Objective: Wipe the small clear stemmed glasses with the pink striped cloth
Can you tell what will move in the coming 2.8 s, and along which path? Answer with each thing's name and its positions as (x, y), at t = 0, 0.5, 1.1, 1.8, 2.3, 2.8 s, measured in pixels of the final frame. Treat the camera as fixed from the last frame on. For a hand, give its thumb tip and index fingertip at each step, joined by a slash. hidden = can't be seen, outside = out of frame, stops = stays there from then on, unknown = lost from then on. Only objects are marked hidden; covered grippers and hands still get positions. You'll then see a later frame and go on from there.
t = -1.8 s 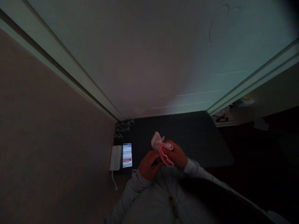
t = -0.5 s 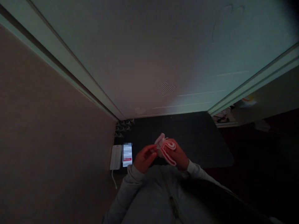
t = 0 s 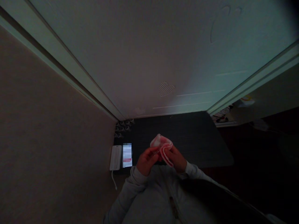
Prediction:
pink striped cloth: (162, 147) (161, 145) (160, 146) (160, 153) (160, 156) (160, 161)
left hand: (158, 156)/(159, 149) (161, 157)/(160, 149) (162, 158)/(161, 149) (153, 151)/(156, 147) (156, 152)/(154, 150) (152, 151)/(151, 147)
right hand: (164, 149)/(160, 141) (165, 146)/(161, 146) (165, 146)/(159, 149) (157, 154)/(154, 149) (156, 158)/(154, 155) (158, 148)/(154, 154)

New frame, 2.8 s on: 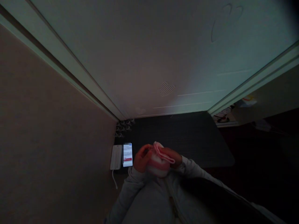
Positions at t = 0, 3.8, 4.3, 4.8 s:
pink striped cloth: (160, 161) (157, 144) stops
small clear stemmed glass: (120, 134) (120, 134) (123, 136) (126, 138)
left hand: (152, 151)/(151, 147) (135, 147)/(137, 148) (121, 134)/(119, 133) (124, 135)/(126, 136)
right hand: (158, 148)/(154, 154) (168, 151)/(166, 148) (169, 151)/(166, 148) (166, 150)/(162, 146)

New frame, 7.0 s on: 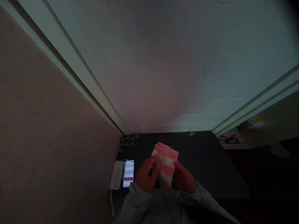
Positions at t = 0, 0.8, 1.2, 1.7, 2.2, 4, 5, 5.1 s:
pink striped cloth: (166, 163) (166, 165) (167, 166) (170, 167) (172, 164) hidden (169, 166) (168, 166)
small clear stemmed glass: (159, 161) (159, 164) (161, 163) (162, 165) (164, 167) (161, 168) (159, 165) (159, 165)
left hand: (158, 167)/(158, 157) (159, 167)/(156, 160) (160, 169)/(158, 162) (163, 174)/(164, 163) (164, 174)/(166, 164) (163, 172)/(159, 164) (158, 170)/(157, 162) (158, 170)/(157, 162)
right hand: (174, 161)/(166, 156) (172, 158)/(164, 155) (166, 172)/(165, 155) (166, 167)/(164, 159) (168, 166)/(166, 159) unknown

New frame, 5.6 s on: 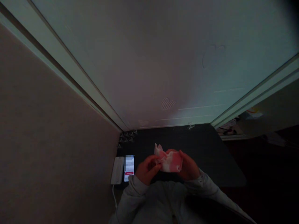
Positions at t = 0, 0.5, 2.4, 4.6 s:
pink striped cloth: (170, 160) (168, 161) (165, 166) (165, 164)
small clear stemmed glass: (161, 161) (160, 162) (156, 167) (157, 164)
left hand: (161, 166)/(159, 159) (158, 160)/(157, 165) (160, 171)/(160, 162) (156, 169)/(157, 160)
right hand: (178, 150)/(170, 153) (178, 151)/(168, 155) (164, 161)/(160, 165) (163, 160)/(158, 159)

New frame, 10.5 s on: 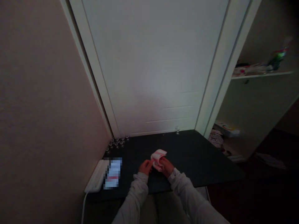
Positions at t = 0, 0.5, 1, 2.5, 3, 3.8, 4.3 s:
left hand: (153, 160)/(152, 165) (150, 154)/(151, 155) (147, 144)/(148, 147) (146, 143)/(147, 148) (142, 143)/(144, 146) (145, 144)/(147, 148) (146, 144)/(147, 148)

